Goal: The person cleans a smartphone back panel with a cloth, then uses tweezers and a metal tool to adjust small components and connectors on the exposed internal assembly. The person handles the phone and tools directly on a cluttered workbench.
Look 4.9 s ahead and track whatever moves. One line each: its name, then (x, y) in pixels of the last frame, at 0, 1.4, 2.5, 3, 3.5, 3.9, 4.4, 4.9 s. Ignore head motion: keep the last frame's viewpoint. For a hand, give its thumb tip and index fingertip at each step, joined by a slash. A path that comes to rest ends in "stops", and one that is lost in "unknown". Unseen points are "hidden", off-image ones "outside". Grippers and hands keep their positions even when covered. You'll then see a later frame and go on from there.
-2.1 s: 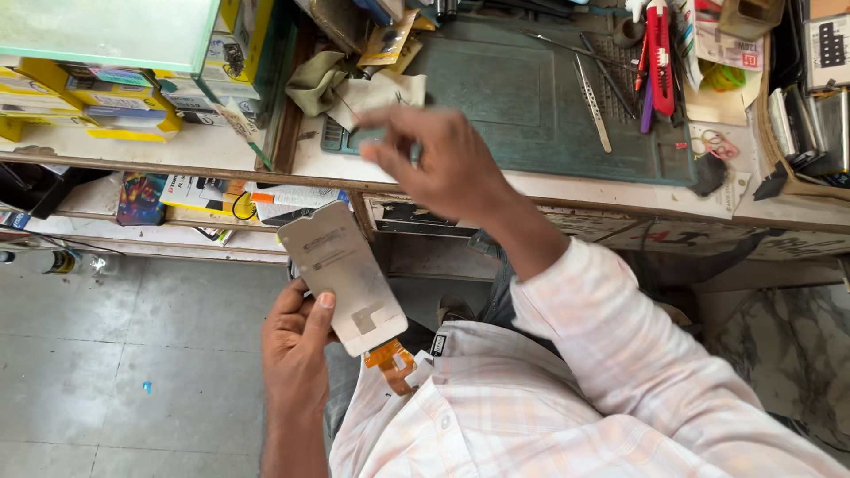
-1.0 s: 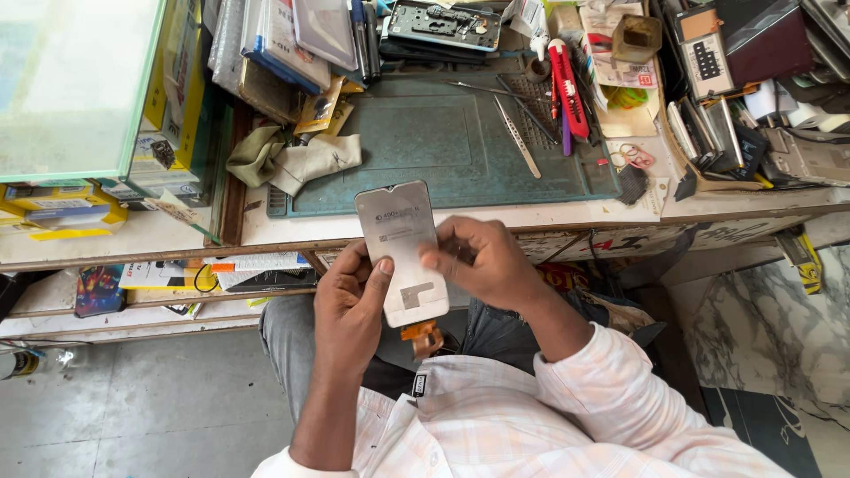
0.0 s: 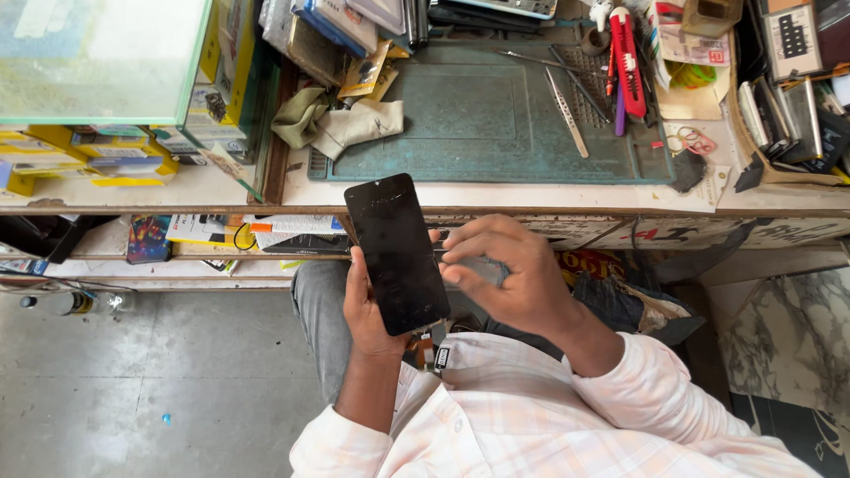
phone display panel with orange flex cable: (397, 254) (440, 209) (509, 130) (490, 129) (493, 132) stops
silver metal tweezers: (567, 113) (567, 113) (567, 113) (572, 100) (577, 88) (644, 91) (655, 162) (632, 94)
left hand: (351, 250)/(405, 222) (432, 237)/(429, 216) (445, 141)/(444, 125) (451, 153)/(443, 124) (455, 159)/(439, 121) (457, 155)/(434, 102) (456, 158)/(442, 120) (454, 157)/(442, 121)
right hand: (443, 276)/(449, 261) (485, 232)/(487, 215) (541, 136)/(538, 115) (533, 118)/(533, 95) (566, 106)/(581, 101) (637, 93)/(660, 48) (644, 158)/(658, 144) (599, 95)/(582, 87)

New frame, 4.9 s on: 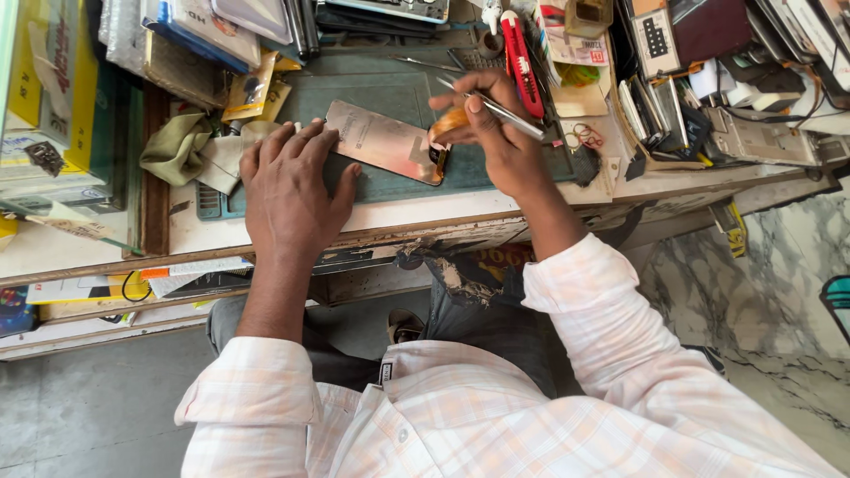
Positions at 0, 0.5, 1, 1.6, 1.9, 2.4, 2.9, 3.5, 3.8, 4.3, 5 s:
phone display panel with orange flex cable: (386, 142) (387, 140) (388, 139) (392, 135) (392, 134) (394, 121) (398, 126) stops
silver metal tweezers: (495, 110) (511, 118) (475, 136) (513, 116) (478, 119) (482, 123) (466, 139) (489, 127) (485, 129) (486, 140) (507, 167)
left hand: (349, 170)/(330, 133) (432, 166)/(385, 135) (407, 144)/(386, 142) (405, 138)/(379, 137) (412, 168)/(350, 108) (395, 155)/(351, 76) (404, 154)/(352, 85) (396, 143)/(355, 94) (395, 140)/(355, 91) (411, 149)/(355, 90) (408, 148)/(356, 92)
right hand: (477, 99)/(462, 91) (489, 99)/(477, 89) (453, 123)/(444, 115) (485, 98)/(472, 92) (453, 101)/(451, 99) (457, 106)/(455, 100) (443, 129)/(436, 117) (456, 120)/(447, 97) (453, 127)/(447, 104) (453, 132)/(449, 119) (468, 160)/(461, 142)

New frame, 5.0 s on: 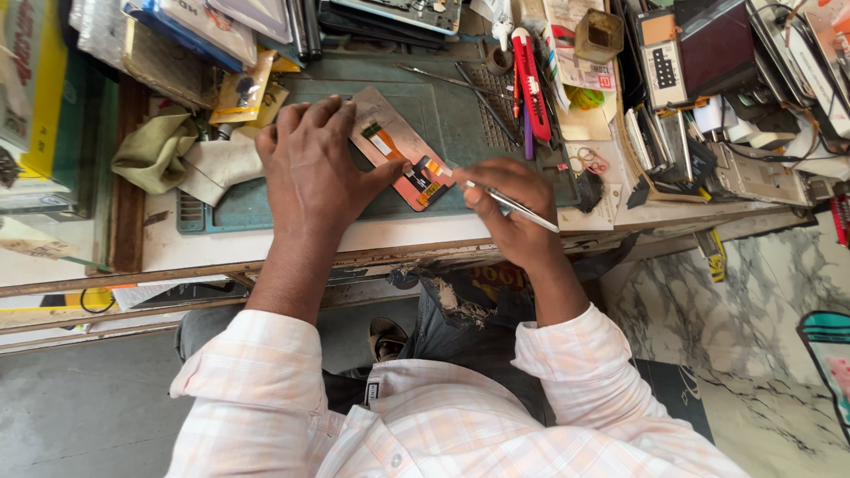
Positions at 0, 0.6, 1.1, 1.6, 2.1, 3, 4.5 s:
silver metal tweezers: (506, 202) (487, 211) stops
right hand: (466, 191)/(459, 171) (452, 209)/(453, 190) (447, 212)/(448, 195) (447, 211)/(449, 196) (448, 210)/(449, 195) (447, 207)/(447, 192) (452, 202)/(453, 186)

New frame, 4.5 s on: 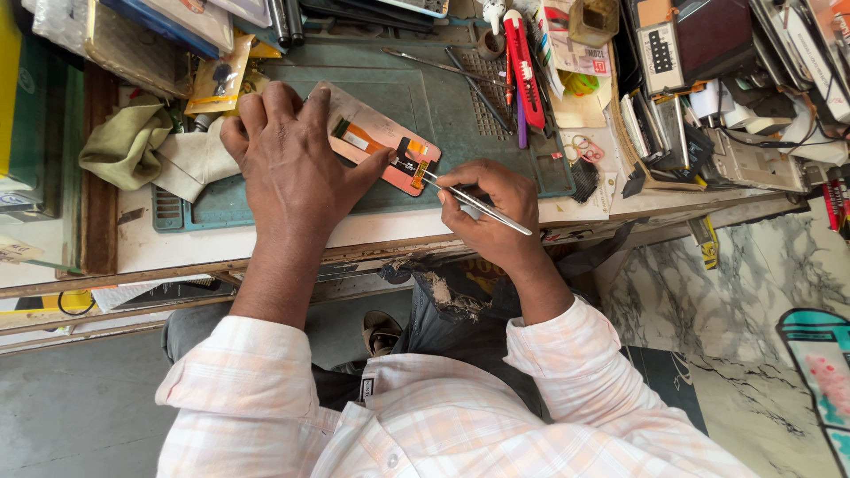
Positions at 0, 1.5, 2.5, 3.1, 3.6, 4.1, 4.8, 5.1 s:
silver metal tweezers: (478, 204) (471, 213) (478, 202) (476, 201) (492, 188) (515, 181) (481, 216) (482, 221)
small yellow tape piece: (420, 174) (428, 168) (427, 166) (427, 165) (441, 152) (449, 143) (409, 183) (406, 192)
left hand: (387, 156)/(321, 92) (387, 163)/(307, 107) (384, 161)/(347, 96) (387, 161)/(357, 119) (386, 161)/(356, 120) (385, 159)/(358, 123) (394, 169)/(390, 165) (397, 175)/(389, 172)
right hand: (442, 194)/(443, 178) (439, 192)/(446, 181) (443, 184)/(450, 177) (447, 183)/(454, 176) (463, 166)/(469, 160) (484, 167)/(487, 159) (446, 212)/(447, 198) (443, 218)/(447, 206)

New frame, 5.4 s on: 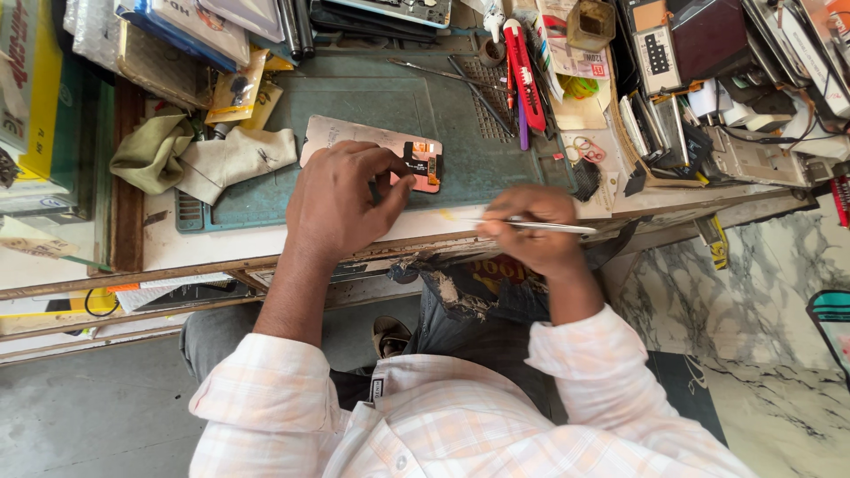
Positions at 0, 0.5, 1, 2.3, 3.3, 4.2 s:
silver metal tweezers: (529, 224) (570, 243) (584, 235) (554, 228) (521, 159) (496, 179)
small yellow tape piece: (446, 215) (507, 216) stops
left hand: (408, 180)/(399, 177) (418, 196)/(397, 186) (413, 189)/(395, 187) (396, 186)/(396, 173) (409, 198)/(407, 166) (352, 157)/(351, 112)
right hand: (490, 224)/(493, 221) (531, 235)/(540, 228) (550, 226)/(540, 214) (518, 214)/(515, 200) (488, 149)/(471, 124) (460, 185)/(465, 177)

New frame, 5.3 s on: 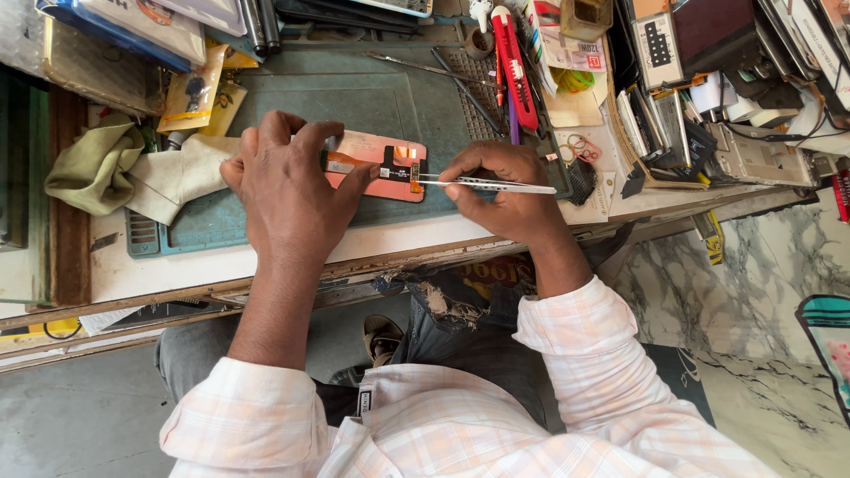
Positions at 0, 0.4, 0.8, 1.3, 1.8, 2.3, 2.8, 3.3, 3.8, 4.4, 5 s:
silver metal tweezers: (487, 186) (487, 175) (487, 171) (485, 171) (486, 172) (482, 172) (476, 173) (485, 162) (481, 150) stops
right hand: (450, 189)/(452, 180) (454, 188)/(454, 174) (454, 187)/(452, 175) (452, 188)/(449, 176) (451, 188)/(450, 177) (448, 190)/(447, 177) (443, 194)/(442, 180) (451, 175)/(448, 167) (446, 159)/(445, 164) (446, 165)/(445, 165) (452, 163)/(448, 164)

